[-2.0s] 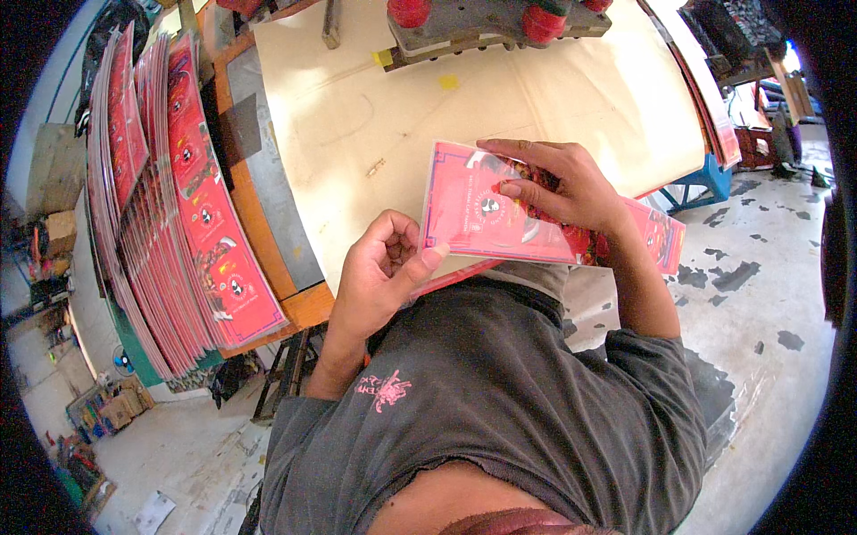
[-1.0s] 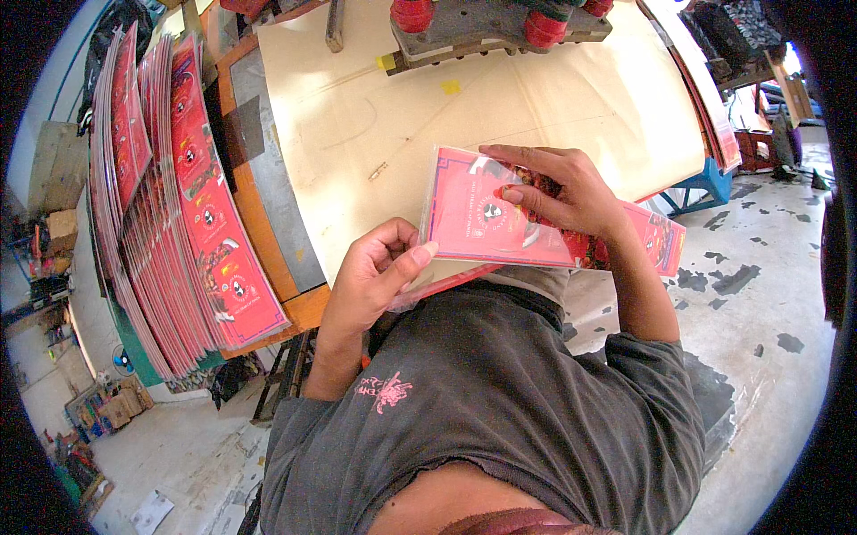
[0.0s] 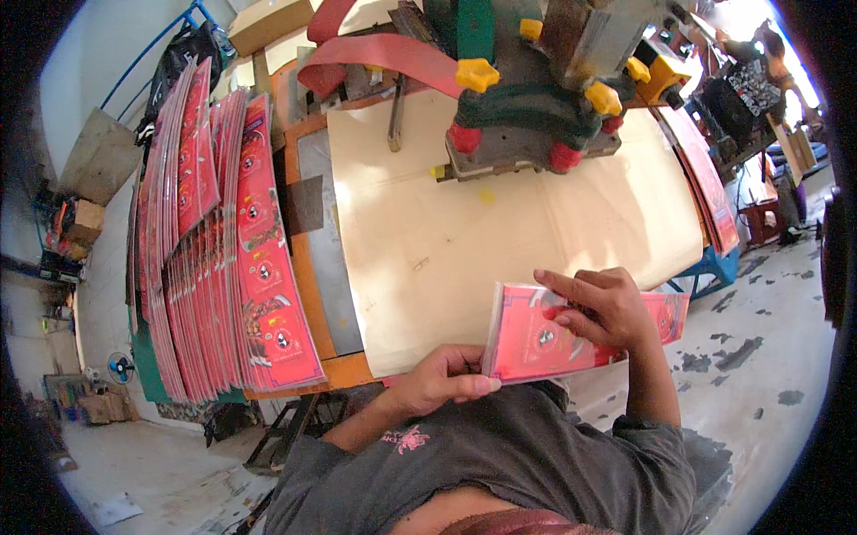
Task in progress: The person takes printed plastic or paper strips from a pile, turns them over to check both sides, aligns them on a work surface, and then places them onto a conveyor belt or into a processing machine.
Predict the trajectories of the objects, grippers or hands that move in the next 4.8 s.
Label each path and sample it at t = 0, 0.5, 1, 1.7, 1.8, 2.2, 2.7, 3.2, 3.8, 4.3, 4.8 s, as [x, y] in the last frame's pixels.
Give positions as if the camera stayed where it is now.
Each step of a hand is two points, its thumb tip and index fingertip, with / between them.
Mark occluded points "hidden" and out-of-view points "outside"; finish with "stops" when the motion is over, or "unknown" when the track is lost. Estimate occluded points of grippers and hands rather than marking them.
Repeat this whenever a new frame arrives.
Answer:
red printed plastic strip: [589, 341] [611, 353] [599, 374] [624, 329] [622, 325] [597, 328] [540, 317] [444, 250] [472, 251] [501, 241] [479, 239]
thin clear plastic offcut: [493, 330] [507, 370] [486, 381] [460, 385] hidden hidden hidden hidden hidden hidden hidden
left hand: [495, 382]/[508, 374] [477, 393]/[492, 390] [440, 383]/[456, 389] [433, 416]/[439, 396] [451, 418]/[467, 394] [482, 366]/[490, 327] [408, 319]/[409, 285] [266, 305]/[274, 277] [237, 295]/[244, 269] [302, 271]/[305, 248] [348, 273]/[352, 248]
right hand: [555, 323]/[544, 271] [581, 347]/[567, 298] [573, 366]/[562, 310] [610, 288]/[611, 251] [609, 282]/[610, 246] [579, 281]/[581, 243] [526, 297]/[522, 242] [660, 221]/[665, 202] [642, 226]/[634, 209] [665, 227]/[661, 207] [691, 231]/[681, 212]

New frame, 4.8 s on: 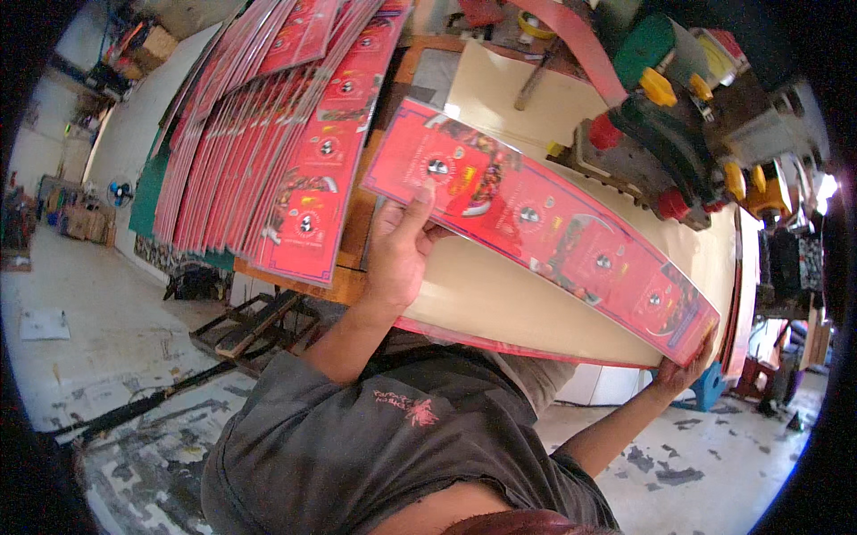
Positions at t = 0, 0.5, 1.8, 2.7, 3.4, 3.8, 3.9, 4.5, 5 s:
red printed plastic strip: [549, 230] [554, 236] [558, 237] [583, 249] [583, 247] [579, 247] [579, 248] [579, 250] [570, 242]
left hand: [426, 188]/[438, 169] [424, 195]/[442, 181] [349, 179]/[406, 168] [407, 192]/[420, 176] [410, 198]/[418, 179] [411, 197]/[415, 173] [412, 199]/[417, 173] [416, 200]/[419, 171] [399, 191]/[410, 171]
right hand: [714, 337]/[713, 315] [717, 336]/[717, 317] [713, 336]/[714, 310] [712, 331]/[713, 308] [711, 332]/[710, 309] [711, 331]/[706, 310] [712, 331]/[707, 310] [712, 332]/[712, 313] [710, 305]/[704, 293]

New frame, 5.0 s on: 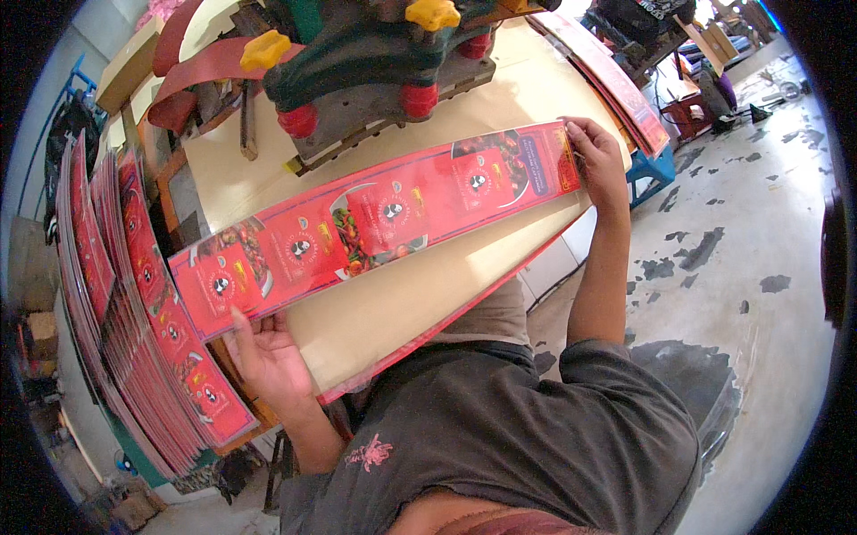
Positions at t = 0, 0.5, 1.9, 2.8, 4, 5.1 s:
red printed plastic strip: [380, 219] [396, 249] [339, 298] [361, 277] [388, 264] [387, 261]
left hand: [232, 319]/[228, 295] [211, 379]/[207, 337] [284, 321]/[236, 302] [313, 315]/[299, 295] [94, 323]/[74, 301] [120, 271]/[109, 246]
right hand: [579, 122]/[565, 118] [574, 115]/[566, 116] [595, 119]/[586, 113] stops

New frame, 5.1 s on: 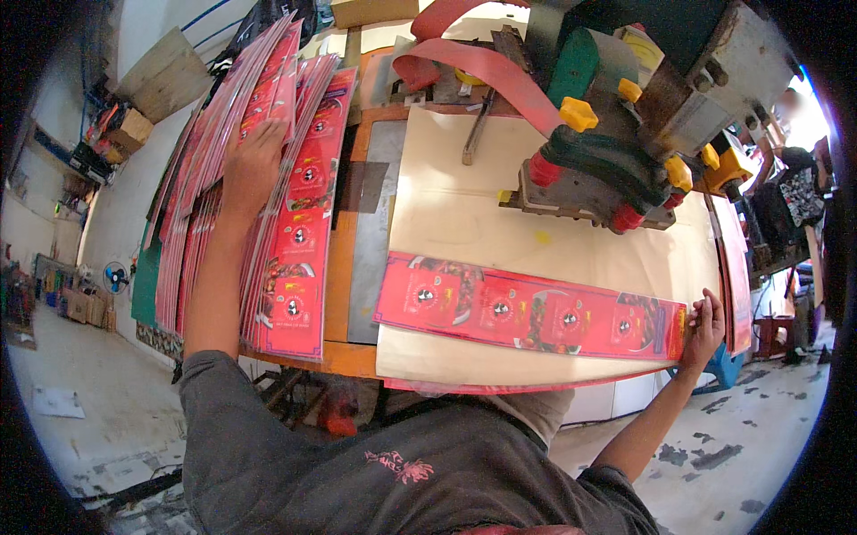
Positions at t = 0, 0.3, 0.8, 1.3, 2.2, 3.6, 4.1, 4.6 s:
red printed plastic strip: [272, 94] [291, 97] [322, 141] [335, 165] [382, 227] [508, 349] [538, 375] [546, 375]
left hand: [278, 148]/[285, 121] [298, 164]/[308, 136] [335, 254]/[346, 224] [377, 289]/[378, 261] [306, 290]/[288, 249] [351, 367]/[333, 363] [398, 388]/[382, 391] [412, 385]/[401, 391]
right hand: [710, 300]/[708, 290] [708, 300]/[706, 290] [711, 303]/[709, 292] [737, 307]/[728, 298] [491, 365]/[467, 339] [681, 358]/[659, 301] [661, 339]/[658, 303] [668, 333]/[673, 291]

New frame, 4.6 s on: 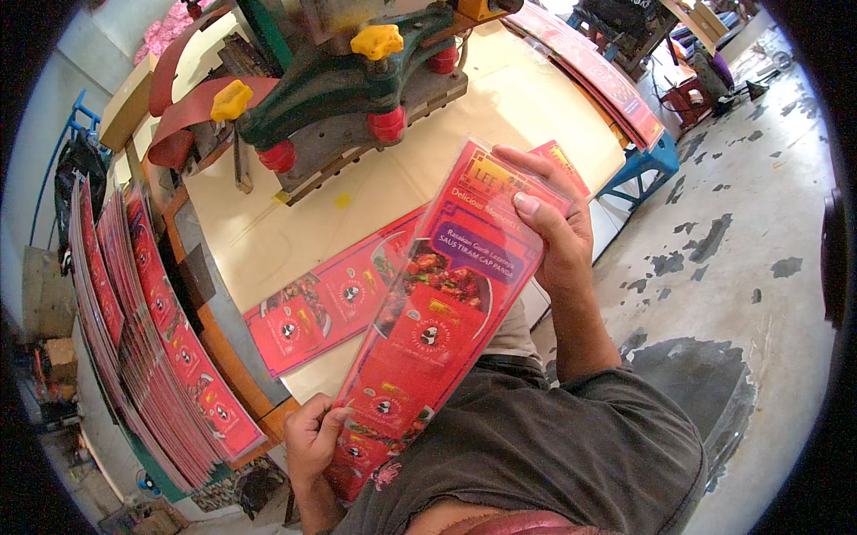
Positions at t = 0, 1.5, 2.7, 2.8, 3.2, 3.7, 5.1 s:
red printed plastic strip: [431, 325] [455, 321] [471, 331] [476, 329] [467, 314] [472, 321] [511, 268]
left hand: [346, 404]/[347, 412] [363, 397]/[352, 403] [377, 397]/[359, 402] [378, 397]/[359, 402] [366, 394]/[356, 396] [366, 387]/[359, 390] [375, 347]/[369, 325]
right hand: [524, 201]/[503, 150] [560, 179]/[540, 178] [568, 181]/[552, 190] [583, 187]/[569, 208] [609, 192]/[595, 224] [611, 183]/[582, 182] [516, 230]/[496, 197]

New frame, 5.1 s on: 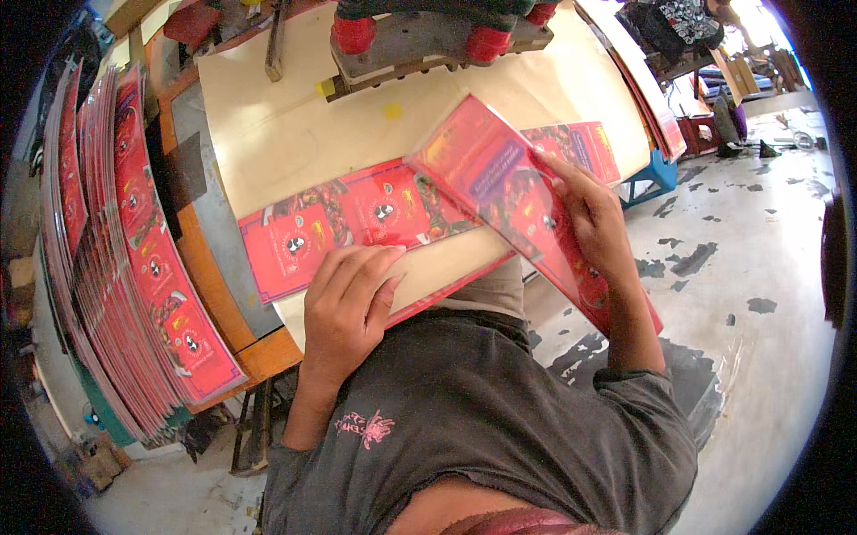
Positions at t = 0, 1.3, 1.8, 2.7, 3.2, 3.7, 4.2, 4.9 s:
red printed plastic strip: [546, 225] [544, 227] [542, 228] [532, 229] stops
right hand: [560, 189]/[548, 152] [500, 156]/[517, 113] [503, 155]/[516, 113] [492, 155]/[509, 113] [494, 156]/[512, 120] [493, 155]/[508, 116] [489, 155]/[505, 116] [496, 157]/[510, 112]

